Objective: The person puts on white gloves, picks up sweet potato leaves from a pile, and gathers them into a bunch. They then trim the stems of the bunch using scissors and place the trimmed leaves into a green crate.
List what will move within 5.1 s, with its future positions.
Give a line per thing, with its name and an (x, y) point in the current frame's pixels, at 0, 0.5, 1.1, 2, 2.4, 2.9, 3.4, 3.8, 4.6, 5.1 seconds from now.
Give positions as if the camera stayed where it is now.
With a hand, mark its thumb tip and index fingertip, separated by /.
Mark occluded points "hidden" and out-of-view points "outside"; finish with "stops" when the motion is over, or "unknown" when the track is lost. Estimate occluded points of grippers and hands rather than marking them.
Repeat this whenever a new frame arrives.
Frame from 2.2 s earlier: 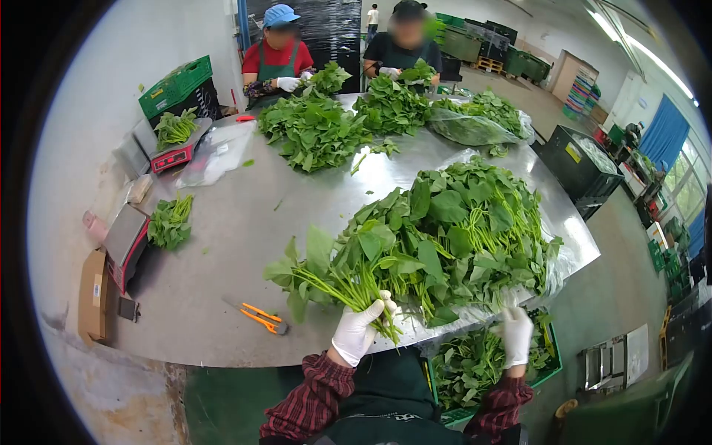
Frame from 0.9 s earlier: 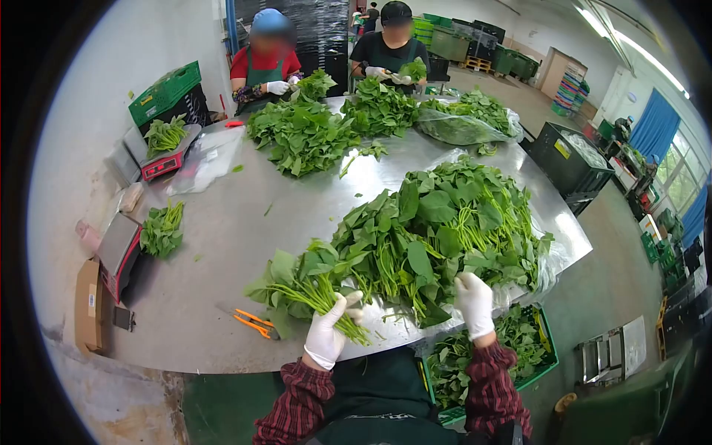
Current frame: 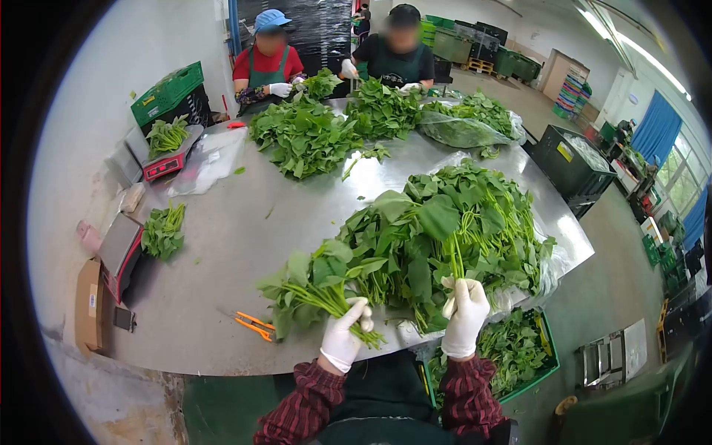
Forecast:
bunch of sweet potato leaves: (317, 291) (349, 277) (321, 282) (335, 286) (338, 278) (346, 286) (344, 286) (355, 291) (356, 289) (369, 293)
left hand: (358, 305)/(362, 302) (393, 304)/(396, 297) (374, 305)/(373, 298) (371, 307)/(376, 308) (373, 316)/(378, 309) (387, 332)/(387, 323) (386, 328)/(384, 320) (391, 330)/(392, 322) (391, 337)/(391, 324) (405, 333)/(409, 331)
right hand: (462, 279)/(453, 285) (399, 327)/(404, 327) (491, 299)/(497, 297) (479, 314)/(479, 319) (465, 323)/(469, 316) (386, 322)/(398, 323) (410, 318)/(414, 325) (397, 322)/(407, 329) (403, 322)/(407, 328) (412, 331)/(422, 330)

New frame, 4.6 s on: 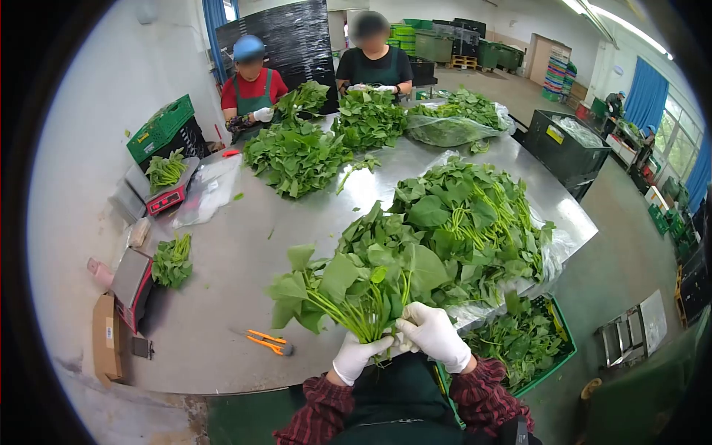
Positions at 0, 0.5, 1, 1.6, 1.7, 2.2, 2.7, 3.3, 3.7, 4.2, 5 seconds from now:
bunch of sweet potato leaves: (350, 296) (365, 298) (335, 295) (327, 338) (330, 336) (342, 357) (325, 315) (345, 306) (311, 305) (263, 317) (275, 318)
left hand: (390, 339)/(389, 326) (404, 334)/(408, 331) (377, 323)/(385, 321) (310, 305)/(309, 300) (305, 302)/(304, 297) (335, 323)/(336, 316) (371, 345)/(372, 335) (388, 341)/(389, 330) (339, 328)/(355, 333) (277, 320)/(285, 315) (317, 319)/(319, 313)
right hand: (398, 322)/(403, 329) (411, 331)/(419, 329) (536, 287)/(525, 299) (494, 300)/(489, 310) (491, 300)/(486, 311) (433, 288)/(423, 287) (386, 336)/(379, 333) (405, 319)/(413, 319) (535, 307)/(545, 305) (391, 320)/(398, 318) (395, 287)/(392, 297)

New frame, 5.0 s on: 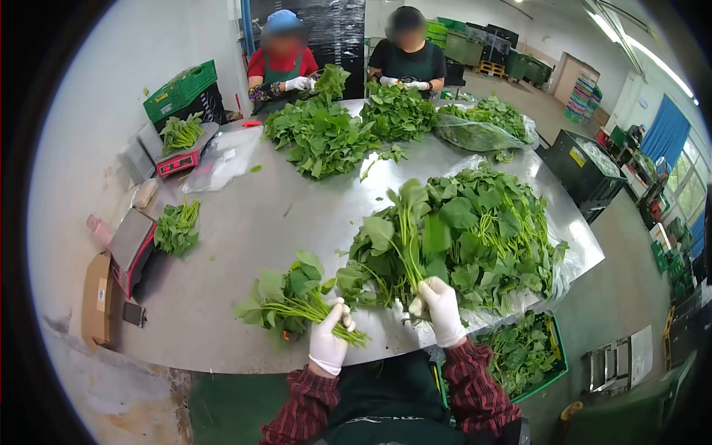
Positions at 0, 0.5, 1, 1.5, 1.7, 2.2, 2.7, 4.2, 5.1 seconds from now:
bunch of sweet potato leaves: (291, 303) (355, 285) (345, 292) (325, 286) (315, 287) (342, 293) (332, 286) (306, 296) (301, 300)
left hand: (338, 309)/(340, 303) (397, 317)/(397, 306) (396, 313)/(396, 306) (378, 313)/(374, 305) (373, 316)/(369, 311) (385, 323)/(384, 320) (381, 316)/(381, 307) (341, 308)/(344, 299) (331, 305)/(339, 308)
right hand: (424, 285)/(419, 294) (401, 329)/(409, 335) (459, 310)/(455, 317) (443, 292)/(449, 290) (417, 296)/(427, 281) (394, 327)/(396, 324) (503, 316)/(495, 324) (481, 299)/(483, 303) (512, 335)/(517, 334)

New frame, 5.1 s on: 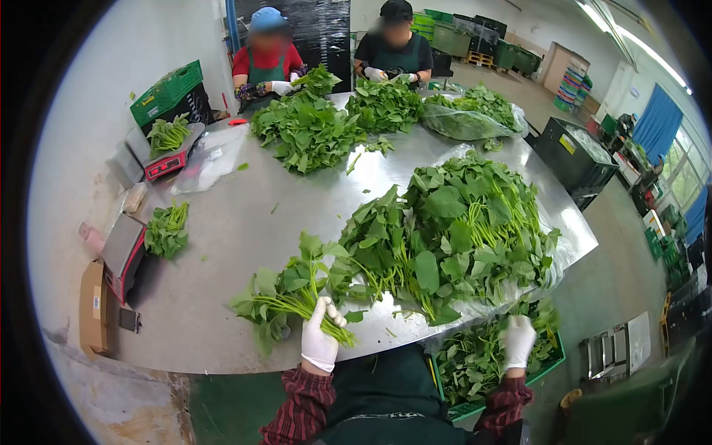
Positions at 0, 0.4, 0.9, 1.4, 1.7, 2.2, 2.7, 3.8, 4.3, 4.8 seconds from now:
bunch of sweet potato leaves: (289, 296) (281, 297) (303, 293) (344, 279) (352, 278) (308, 264) (361, 285) (347, 289) (345, 291) (342, 287)
left hand: (319, 300)/(328, 302) (313, 301)/(320, 304) (359, 308)/(353, 301) (396, 317)/(391, 301) (396, 316)/(389, 304) (346, 286)/(344, 279) (393, 316)/(393, 309) (400, 326)/(397, 316) (400, 327)/(396, 317) (383, 314)/(380, 299)
right hand: (506, 325)/(511, 323) (420, 301)/(430, 302) (410, 311)/(423, 316) (392, 322)/(408, 308) (404, 313)/(403, 307) (513, 321)/(514, 322) (401, 311)/(406, 310) (408, 313)/(414, 289) (400, 314)/(406, 308) (406, 330)/(412, 317)

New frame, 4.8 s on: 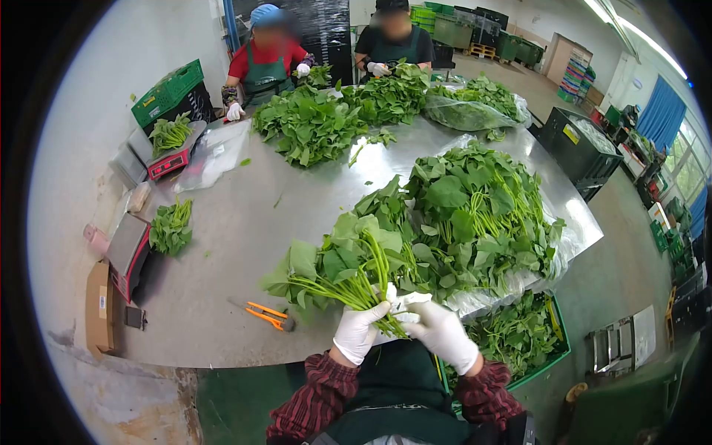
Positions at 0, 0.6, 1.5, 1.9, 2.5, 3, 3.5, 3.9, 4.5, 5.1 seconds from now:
bunch of sweet potato leaves: (343, 278) (342, 275) (304, 269) (318, 269) (326, 263) (265, 400) (251, 387) (299, 375) (440, 374) (442, 377)
orange-handled scissors: (265, 314) (265, 314) (265, 314) (265, 314) (265, 314) (265, 314) (271, 303) (363, 300) (488, 319) (466, 337)
left hand: (385, 304)/(382, 289) (390, 309)/(390, 299) (304, 267)/(310, 260) (361, 299)/(372, 288) (327, 350)/(324, 326) (264, 362)/(265, 351) (236, 329)/(241, 336) (306, 324)/(306, 329) (461, 346)/(459, 341) (449, 343)/(458, 329)
right hand: (408, 321)/(414, 308) (417, 319)/(425, 326) (431, 315)/(435, 309) (359, 331)/(371, 300) (344, 327)/(351, 316) (267, 316)/(282, 329) (272, 312)/(282, 303) (355, 313)/(362, 305) (473, 320)/(464, 321) (456, 337)/(460, 336)

